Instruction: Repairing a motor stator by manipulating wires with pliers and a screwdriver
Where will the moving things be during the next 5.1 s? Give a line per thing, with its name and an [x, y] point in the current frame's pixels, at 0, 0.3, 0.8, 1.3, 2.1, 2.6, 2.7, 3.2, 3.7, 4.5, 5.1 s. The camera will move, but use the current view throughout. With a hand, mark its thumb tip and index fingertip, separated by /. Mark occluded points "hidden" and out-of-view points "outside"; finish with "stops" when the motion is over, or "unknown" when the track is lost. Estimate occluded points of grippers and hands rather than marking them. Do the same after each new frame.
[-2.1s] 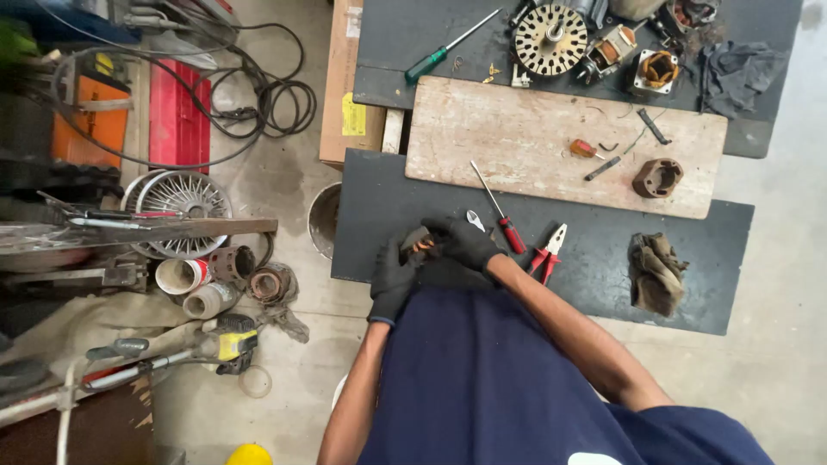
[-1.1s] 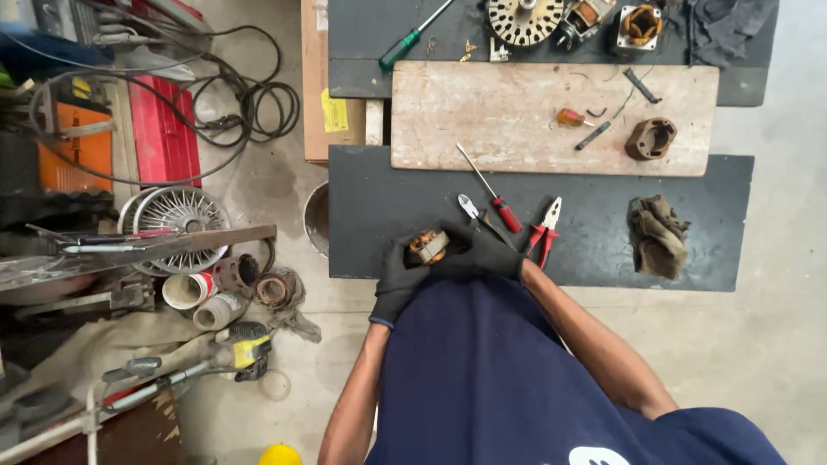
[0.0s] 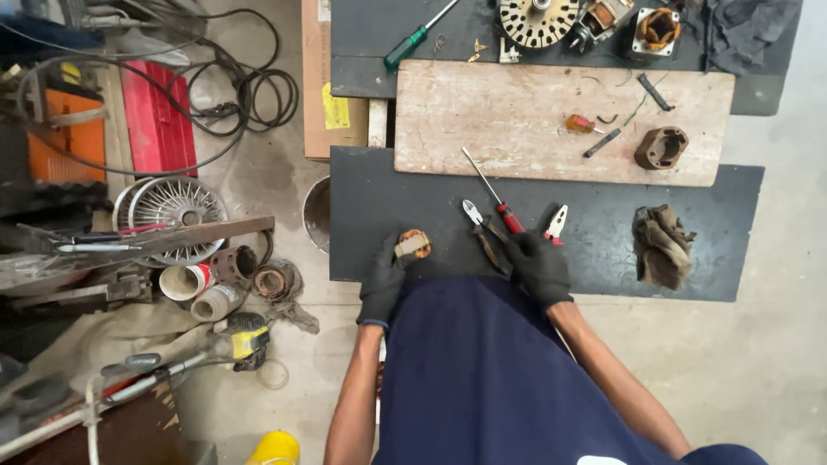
dark-handled cutting pliers: [482, 227] [482, 227] [467, 252] [442, 243] [435, 244] [442, 245] [439, 241] [450, 249] [442, 262] [448, 262] [448, 255]
left hand: [414, 251]/[396, 232] [409, 257]/[403, 233] [427, 255]/[395, 232] [412, 238]/[378, 230] [419, 251]/[396, 231] [415, 254]/[394, 236] [414, 249]/[394, 231] [414, 257]/[401, 231] [396, 235]/[393, 221] [417, 237]/[399, 218] [416, 226]/[398, 209]
right hand: [503, 244]/[511, 239] [474, 262]/[495, 232] [481, 270]/[479, 262] [449, 260]/[453, 252] [442, 263]/[452, 255] [457, 261]/[461, 250] [452, 254]/[451, 250] [468, 255]/[462, 243] [447, 276]/[451, 258] [453, 273]/[455, 262] [457, 261]/[458, 247]

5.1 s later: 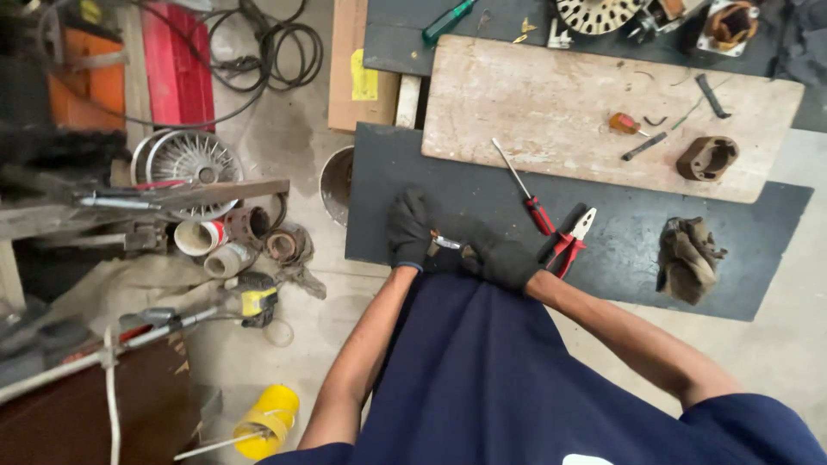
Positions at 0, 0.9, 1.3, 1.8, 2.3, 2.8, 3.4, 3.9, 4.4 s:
left hand: [432, 214]/[416, 194] [397, 198]/[403, 203] [413, 204]/[410, 204] [400, 201]/[405, 205] [400, 205]/[396, 200] [401, 197]/[410, 200] [406, 196]/[417, 200] [417, 201]/[413, 192] [424, 209]/[408, 193]
right hand: [472, 255]/[474, 240] [463, 262]/[466, 239] [449, 252]/[463, 230] [461, 263]/[465, 246] [461, 265]/[462, 240] [463, 264]/[466, 242] [453, 268]/[458, 245] [449, 262]/[454, 244] [458, 272]/[455, 240]

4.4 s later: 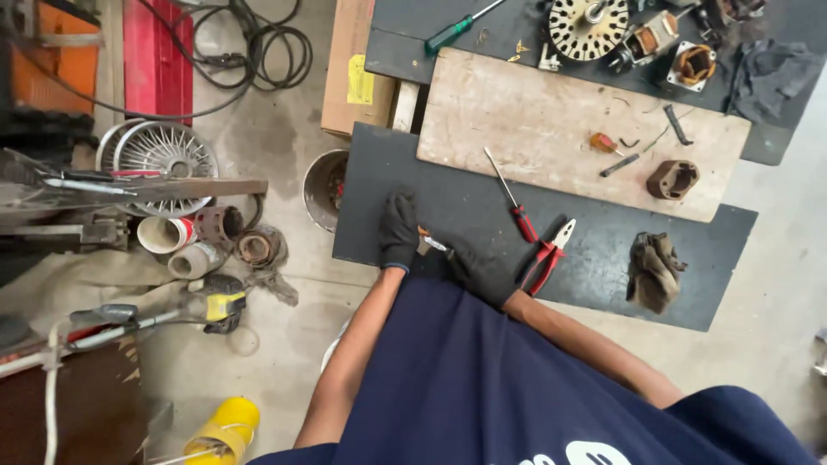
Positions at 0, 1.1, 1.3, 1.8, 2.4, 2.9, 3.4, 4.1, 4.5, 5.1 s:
dark-handled cutting pliers: [448, 253] [447, 254] [449, 250] [444, 259] [455, 249] [474, 237] [466, 231] stops
red-handled screwdriver: [513, 203] [513, 203] [513, 203] [513, 203] [513, 203] [513, 203] [513, 203] [468, 279] [450, 275] [447, 271]
left hand: [413, 208]/[398, 190] [404, 199]/[400, 195] [407, 200]/[396, 184] [402, 199]/[399, 195] [406, 200]/[402, 193] [403, 201]/[391, 186] [377, 198]/[392, 193] [379, 213]/[383, 224] [374, 211]/[389, 213] [380, 217]/[394, 217]
right hand: [447, 268]/[446, 236] [444, 261]/[441, 236] [446, 261]/[441, 230] [442, 268]/[448, 248] [450, 265]/[451, 252] [467, 256]/[479, 245] [468, 249]/[483, 231] [473, 295]/[479, 267] [457, 294]/[452, 272] [446, 288]/[454, 281]

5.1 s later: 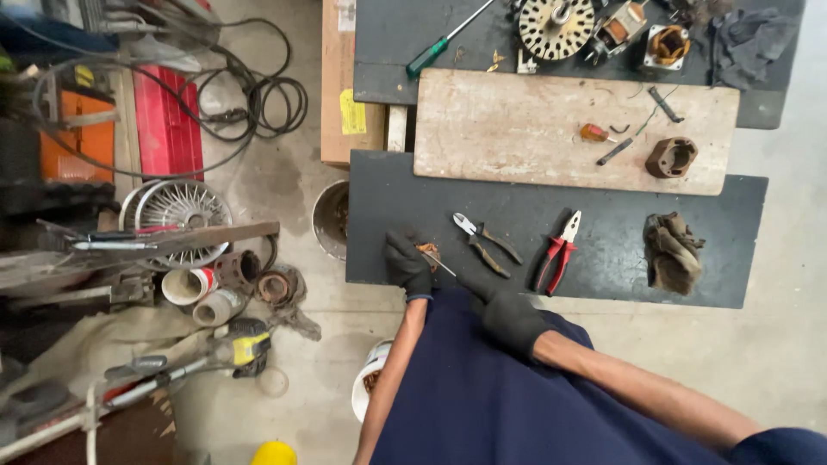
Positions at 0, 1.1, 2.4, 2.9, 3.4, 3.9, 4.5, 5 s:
small motor stator with copper windings: [428, 256] [425, 252] [424, 255] [422, 256] [405, 264] [381, 265] stops
red-handled screwdriver: [461, 279] [465, 282] [465, 287] [517, 285] [536, 278] [477, 275] [441, 283] [428, 283]
left hand: [390, 238]/[404, 237] [401, 234]/[384, 231] [403, 239]/[389, 228] [394, 259]/[390, 246] [424, 258]/[387, 244] [361, 263]/[351, 248] [379, 262]/[361, 255] [379, 263]/[361, 252]
right hand: [463, 295]/[470, 288] [465, 297]/[463, 285] [462, 305]/[453, 275] [505, 294]/[499, 266] [516, 279]/[512, 258] [471, 272]/[461, 243] [436, 280]/[438, 263] [443, 287]/[434, 269]

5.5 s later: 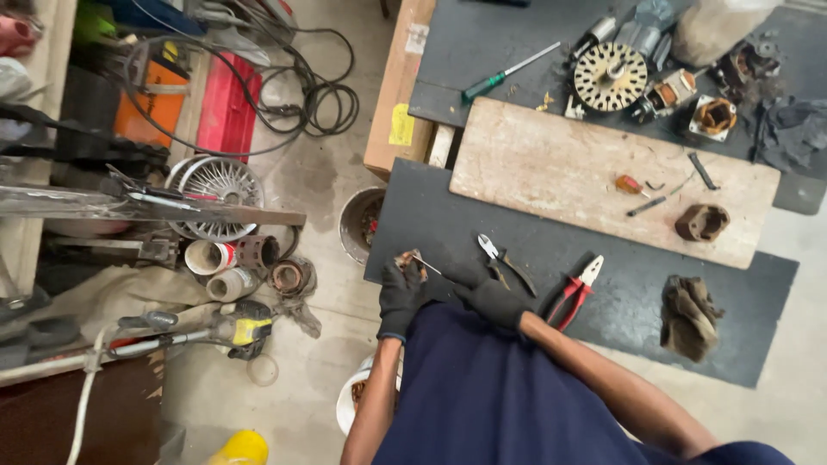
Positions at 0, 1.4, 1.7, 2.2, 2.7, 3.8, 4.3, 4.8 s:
small motor stator with copper windings: [411, 266] [417, 260] [453, 262] [497, 264] [527, 303] [545, 339] [523, 319] [518, 309]
red-handled screwdriver: [448, 278] [538, 243] [554, 239] stops
red-handled combination pliers: [579, 284] [579, 284] [584, 280] [601, 287] [607, 293] [562, 294] [541, 300] [557, 289]
left hand: [412, 263]/[403, 262] [419, 260]/[414, 251] [461, 257]/[436, 233] [510, 284]/[473, 224] [547, 322]/[505, 279] [570, 356]/[545, 316] [539, 328]/[526, 292] [531, 322]/[512, 278]
right hand: [447, 300]/[443, 286] [520, 259]/[535, 235] [564, 286]/[614, 290] [594, 309]/[586, 298] [603, 307]/[652, 269] [590, 317]/[590, 295] [564, 350]/[547, 345] [601, 343]/[570, 298]

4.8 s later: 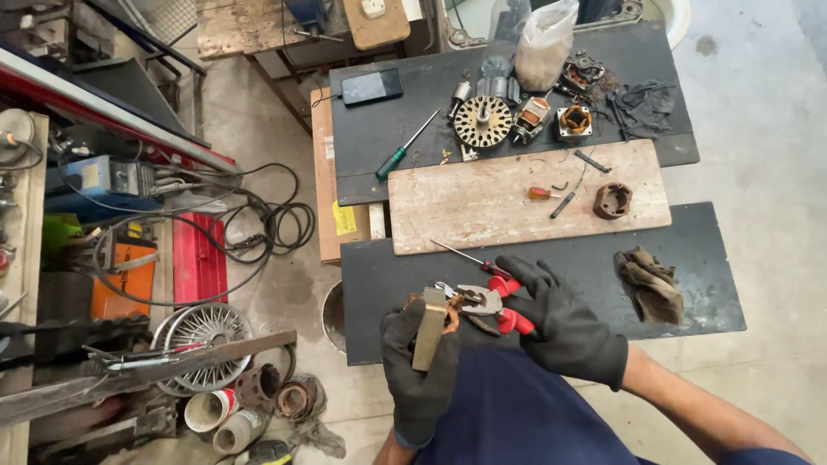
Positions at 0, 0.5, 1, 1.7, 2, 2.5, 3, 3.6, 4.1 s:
small motor stator with copper windings: [433, 328] [439, 338] [437, 347] [436, 349] [434, 345] [434, 338] [433, 335] [423, 319] [415, 325]
red-handled combination pliers: [494, 304] [490, 309] [488, 322] [484, 316] [480, 325] [479, 322] [491, 306] [471, 314] [468, 313]
left hand: [449, 336]/[416, 304] [464, 348]/[435, 323] [466, 361]/[449, 345] [458, 375]/[434, 355] [458, 369]/[432, 345] [461, 359]/[437, 347] [424, 334]/[425, 291] [406, 317]/[415, 280] [402, 315]/[413, 289]
right hand: [533, 333]/[489, 304] [513, 332]/[487, 305] [523, 372]/[501, 367] [496, 328]/[472, 306] [492, 347]/[468, 318] [490, 342]/[485, 353] [508, 314]/[490, 294] [468, 326]/[455, 326] [496, 328]/[458, 321]

